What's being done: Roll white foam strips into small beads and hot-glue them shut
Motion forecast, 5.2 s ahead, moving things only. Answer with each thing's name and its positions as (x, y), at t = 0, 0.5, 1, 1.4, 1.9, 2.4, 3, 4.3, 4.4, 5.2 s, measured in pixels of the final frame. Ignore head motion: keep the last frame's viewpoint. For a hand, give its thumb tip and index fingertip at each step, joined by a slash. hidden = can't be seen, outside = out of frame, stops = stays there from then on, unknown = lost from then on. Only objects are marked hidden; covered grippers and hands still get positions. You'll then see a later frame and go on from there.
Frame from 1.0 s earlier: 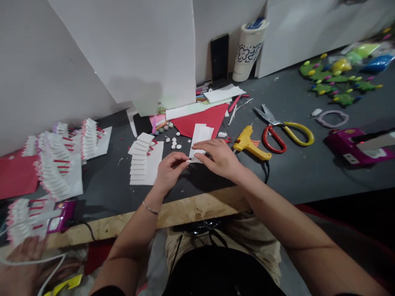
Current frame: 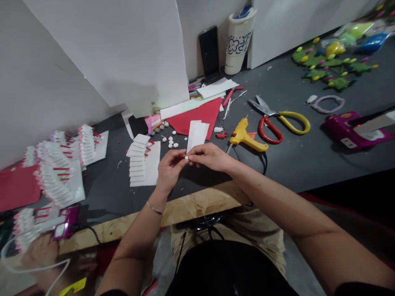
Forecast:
left hand: (188, 159)/(187, 153) (185, 160)/(187, 157) (189, 161)/(187, 155) (185, 159)/(187, 158) (189, 162)/(187, 155) (185, 160)/(186, 158) (187, 160)/(186, 158) (189, 163)/(189, 162) (189, 163)/(190, 162) (190, 163)/(192, 161)

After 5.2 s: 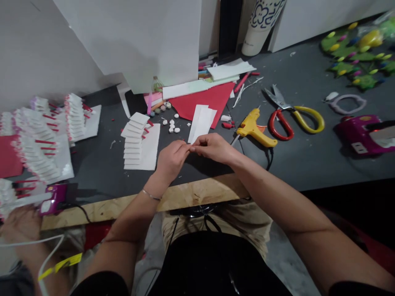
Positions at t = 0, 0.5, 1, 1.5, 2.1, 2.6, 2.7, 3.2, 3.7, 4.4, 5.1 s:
left hand: (190, 150)/(192, 148) (190, 147)/(190, 146) (192, 148)/(191, 140) (188, 148)/(190, 145) (188, 147)/(191, 143) (192, 147)/(191, 140) (193, 146)/(192, 139) (193, 147)/(193, 145) (188, 141)/(187, 141) (192, 147)/(189, 149) (193, 149)/(190, 142)
right hand: (187, 149)/(195, 153) (187, 147)/(195, 150) (188, 146)/(195, 150) (188, 146)/(197, 151) (187, 144)/(196, 149) (186, 143)/(194, 147) (186, 143)/(194, 148) (187, 146)/(197, 150) (192, 131)/(199, 139) (188, 144)/(190, 145) (188, 141)/(194, 143)

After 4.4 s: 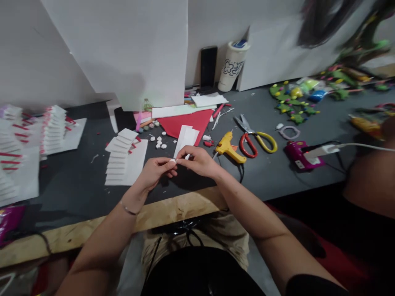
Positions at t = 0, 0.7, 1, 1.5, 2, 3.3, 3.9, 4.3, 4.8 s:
white foam strip rolled into a bead: (173, 161) (176, 160) (176, 160) (175, 158) (175, 159) (182, 152) (191, 150) (194, 154) (195, 152)
scissors with red and yellow handles: (252, 134) (252, 134) (252, 134) (252, 134) (252, 134) hidden (236, 162) (225, 165) (227, 166)
left hand: (179, 163)/(177, 164) (180, 164)/(178, 158) (178, 163)/(178, 157) (178, 161)/(177, 156) (178, 161)/(177, 156) (184, 153)/(183, 149) (193, 154)/(191, 149) (198, 158)/(194, 153) (200, 160)/(197, 153)

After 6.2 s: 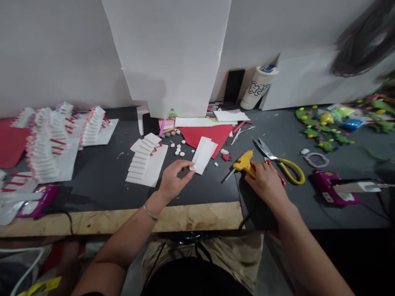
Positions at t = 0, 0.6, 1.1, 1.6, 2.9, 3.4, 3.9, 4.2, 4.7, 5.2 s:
yellow hot glue gun: (244, 163) (227, 182) (226, 188) hidden (224, 200) (249, 164) (242, 160) stops
right hand: (248, 173)/(247, 165) (221, 194)/(214, 190) (219, 201)/(213, 195) unknown

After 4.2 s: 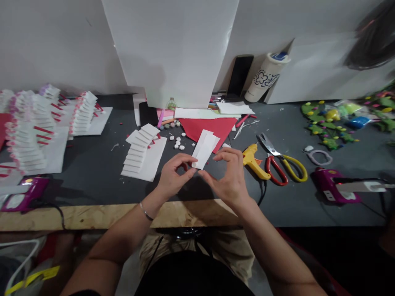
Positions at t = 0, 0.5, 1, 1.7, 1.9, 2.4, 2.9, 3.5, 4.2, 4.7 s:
white foam strip rolled into a bead: (194, 164) (197, 166) (198, 167) (199, 170) (194, 165) hidden hidden hidden (177, 168) (178, 167)
left hand: (194, 169)/(197, 163) (197, 171)/(200, 165) (199, 171)/(200, 166) (201, 174)/(202, 169) (196, 169)/(197, 165) (175, 168)/(181, 165) (175, 171)/(181, 166) (178, 173)/(180, 171) (172, 168)/(176, 164) (178, 168)/(180, 166)
right hand: (202, 169)/(213, 160) (204, 168)/(215, 161) (206, 166)/(219, 160) (204, 169)/(218, 159) (219, 160)/(232, 152) (224, 161)/(238, 154) (227, 161)/(242, 153) (226, 161)/(238, 152) (224, 160)/(234, 152) (221, 161)/(228, 154)

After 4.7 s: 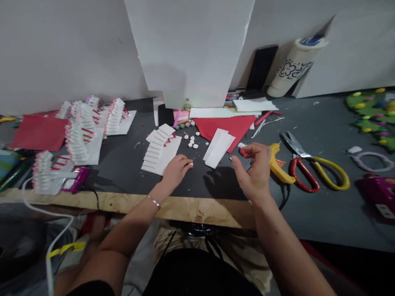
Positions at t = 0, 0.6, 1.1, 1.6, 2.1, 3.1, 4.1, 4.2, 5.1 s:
white foam strip rolled into a bead: (191, 164) (183, 144) (183, 138) (186, 142) (173, 142) (192, 146) (199, 149) (200, 150) (202, 155)
small white foam bead: (196, 146) (196, 146) (196, 146) (196, 146) (196, 146) hidden (204, 150) (205, 151) hidden
left hand: (191, 165)/(193, 163) (181, 148)/(184, 146) (178, 141)/(179, 145) (188, 142)/(187, 148) (167, 133)/(169, 149) (190, 146)/(191, 153) (199, 151)/(200, 150) (200, 151)/(199, 151) (204, 156)/(199, 153)
right hand: (233, 158)/(241, 151) (229, 157)/(234, 152) (229, 157)/(232, 156) (195, 154)/(196, 141) (198, 141)/(196, 140) (204, 155)/(204, 158) (199, 152)/(204, 151) (199, 153)/(205, 153) (204, 157)/(204, 156)

